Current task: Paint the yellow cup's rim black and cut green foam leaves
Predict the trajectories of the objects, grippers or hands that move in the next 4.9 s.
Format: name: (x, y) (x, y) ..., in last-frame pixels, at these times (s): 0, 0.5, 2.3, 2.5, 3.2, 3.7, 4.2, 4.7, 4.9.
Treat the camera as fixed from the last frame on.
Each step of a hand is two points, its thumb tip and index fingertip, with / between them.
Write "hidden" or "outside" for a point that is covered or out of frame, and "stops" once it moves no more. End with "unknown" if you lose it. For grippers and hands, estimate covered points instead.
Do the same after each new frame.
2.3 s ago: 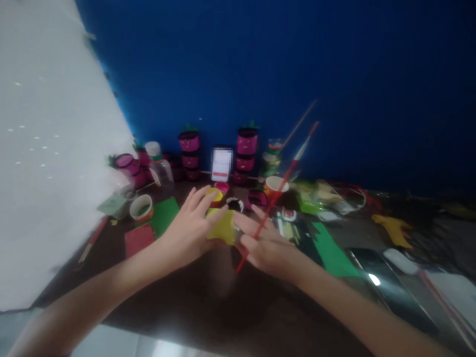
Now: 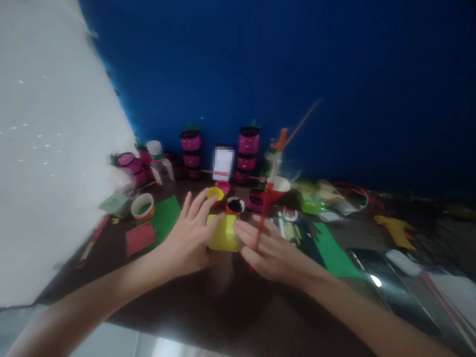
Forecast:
yellow cup: (223, 233) (224, 233) (204, 209) (202, 211) (205, 218) (210, 189) (214, 191) (224, 208) (228, 211)
long red paintbrush: (267, 202) (258, 201) (311, 239) (291, 241) (306, 233) (277, 210) (310, 190) (289, 186) (290, 187)
left hand: (220, 251)/(225, 214) (221, 248)/(224, 213) (205, 218)/(203, 197) (202, 221)/(204, 203) (204, 227)/(205, 208) (210, 199)/(212, 179) (208, 198)/(218, 181) (217, 214)/(229, 195) (218, 215)/(233, 199)
right hand: (249, 247)/(243, 250) (247, 248)/(241, 248) (312, 244)/(300, 231) (287, 241)/(281, 232) (281, 218)/(280, 218) (259, 204)/(256, 205) (286, 187)/(282, 189) (291, 181)/(284, 187) (290, 182)/(285, 187)

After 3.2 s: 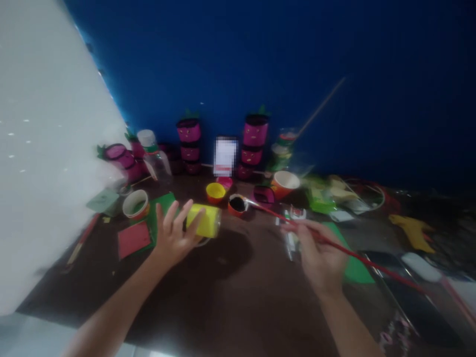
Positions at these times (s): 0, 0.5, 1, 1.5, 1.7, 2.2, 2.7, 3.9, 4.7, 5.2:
yellow cup: (203, 221) (210, 188) (214, 190) (226, 210) (231, 214) (230, 214) (230, 214) (233, 215) stops
long red paintbrush: (327, 244) (288, 212) (333, 190) (308, 185) (308, 187) (306, 185) (315, 183) (321, 185) (333, 183) (333, 181)
left hand: (202, 231)/(203, 211) (210, 200)/(212, 176) (207, 197)/(219, 178) (218, 216)/(232, 195) (219, 218)/(236, 199) (220, 218)/(237, 200) (220, 218)/(237, 200) (221, 216)/(239, 201) stops
right hand: (296, 225)/(293, 223) (266, 204)/(262, 206) (302, 186)/(296, 188) (311, 180)/(301, 186) (309, 181)/(301, 186) (305, 183)/(297, 188) (311, 181)/(304, 187) (316, 185)/(309, 189) (323, 184)/(315, 187) (328, 183)/(320, 186)

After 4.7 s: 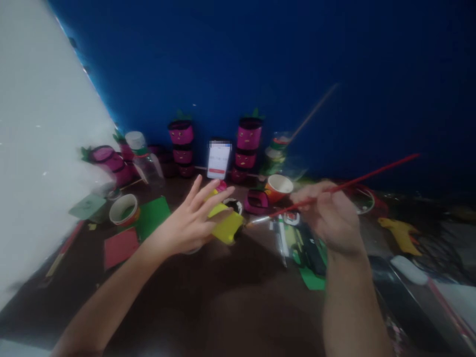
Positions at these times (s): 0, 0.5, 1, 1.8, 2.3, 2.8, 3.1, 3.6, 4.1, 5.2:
yellow cup: (226, 224) (227, 225) (226, 217) (199, 196) (198, 197) (200, 198) (200, 198) (201, 198) (195, 188) (200, 196)
long red paintbrush: (327, 192) (327, 191) (343, 193) (284, 269) (280, 277) (272, 275) (271, 274) (274, 273) (278, 226) (280, 272)
left hand: (213, 227)/(232, 210) (214, 228)/(233, 211) (219, 221)/(230, 203) (203, 205)/(198, 181) (203, 207)/(199, 184) (205, 208)/(201, 186) (206, 208)/(201, 187) (206, 206)/(196, 186) (199, 200)/(182, 179) (209, 207)/(192, 183)
right hand: (318, 193)/(309, 196) (323, 192)/(314, 194) (339, 190)/(333, 192) (254, 235)/(252, 243) (249, 241)/(250, 255) (248, 248)/(251, 262) (248, 248)/(251, 264) (253, 244)/(255, 259) (249, 214)/(247, 218) (248, 235)/(246, 240)

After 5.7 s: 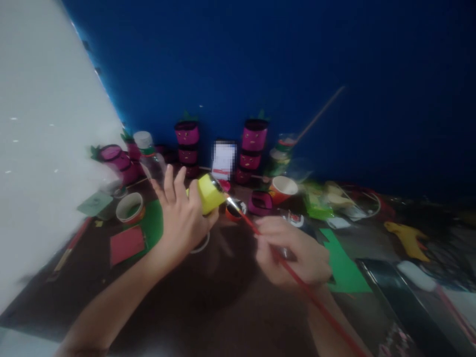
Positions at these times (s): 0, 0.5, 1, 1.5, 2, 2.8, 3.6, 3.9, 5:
long red paintbrush: (289, 269) (287, 268) (300, 263) (301, 262) (299, 267) (307, 263) (316, 259) (318, 260) (323, 260)
right hand: (260, 234)/(260, 242) (260, 236)/(258, 242) (277, 232)/(277, 230) (263, 228)/(261, 225) (267, 232)/(265, 233) unknown

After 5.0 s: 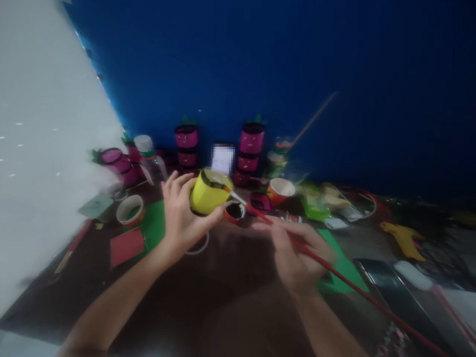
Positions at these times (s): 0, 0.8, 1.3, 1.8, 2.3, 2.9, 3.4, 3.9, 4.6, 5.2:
long red paintbrush: (315, 258) (336, 252) (286, 219) (331, 230) (306, 267) (307, 266) (308, 266) (305, 268) (326, 263) (338, 252)
left hand: (219, 205)/(202, 182) (212, 197)/(195, 178) (214, 196)/(197, 180) (218, 200)/(199, 182) (223, 206)/(204, 186) (222, 206)/(203, 185) (223, 207)/(204, 185) (223, 207)/(205, 185) (219, 205)/(203, 184) (224, 207)/(207, 188)
right hand: (272, 224)/(270, 222) (283, 213)/(281, 213) (252, 213)/(251, 218) (268, 208)/(268, 211) (267, 233)/(266, 232) (271, 234)/(272, 234) (271, 231)/(270, 232) (268, 234)/(268, 234) (282, 229)/(283, 229) (292, 220)/(288, 222)

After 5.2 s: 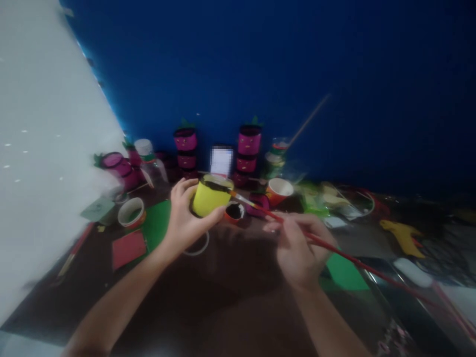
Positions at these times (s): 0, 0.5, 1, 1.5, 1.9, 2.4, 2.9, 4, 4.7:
yellow cup: (212, 197) (216, 201) (215, 201) (215, 202) (213, 198) (214, 199) (215, 200) (193, 180) (217, 202)
long red paintbrush: (329, 248) (336, 235) (335, 230) (334, 234) (332, 234) (334, 235) (338, 231) (284, 211) (326, 224)
left hand: (221, 208)/(206, 190) (223, 210)/(211, 194) (224, 210)/(211, 194) (223, 210)/(210, 194) (224, 211)/(207, 191) (223, 209)/(208, 191) (216, 205)/(211, 192) (195, 183)/(194, 177) (214, 213)/(213, 191)
right hand: (286, 218)/(282, 220) (293, 214)/(293, 213) (291, 211)/(292, 210) (288, 214)/(290, 212) (290, 210)/(286, 212) (287, 209)/(283, 212) (297, 205)/(295, 209) (254, 208)/(253, 213) (303, 210)/(301, 215)

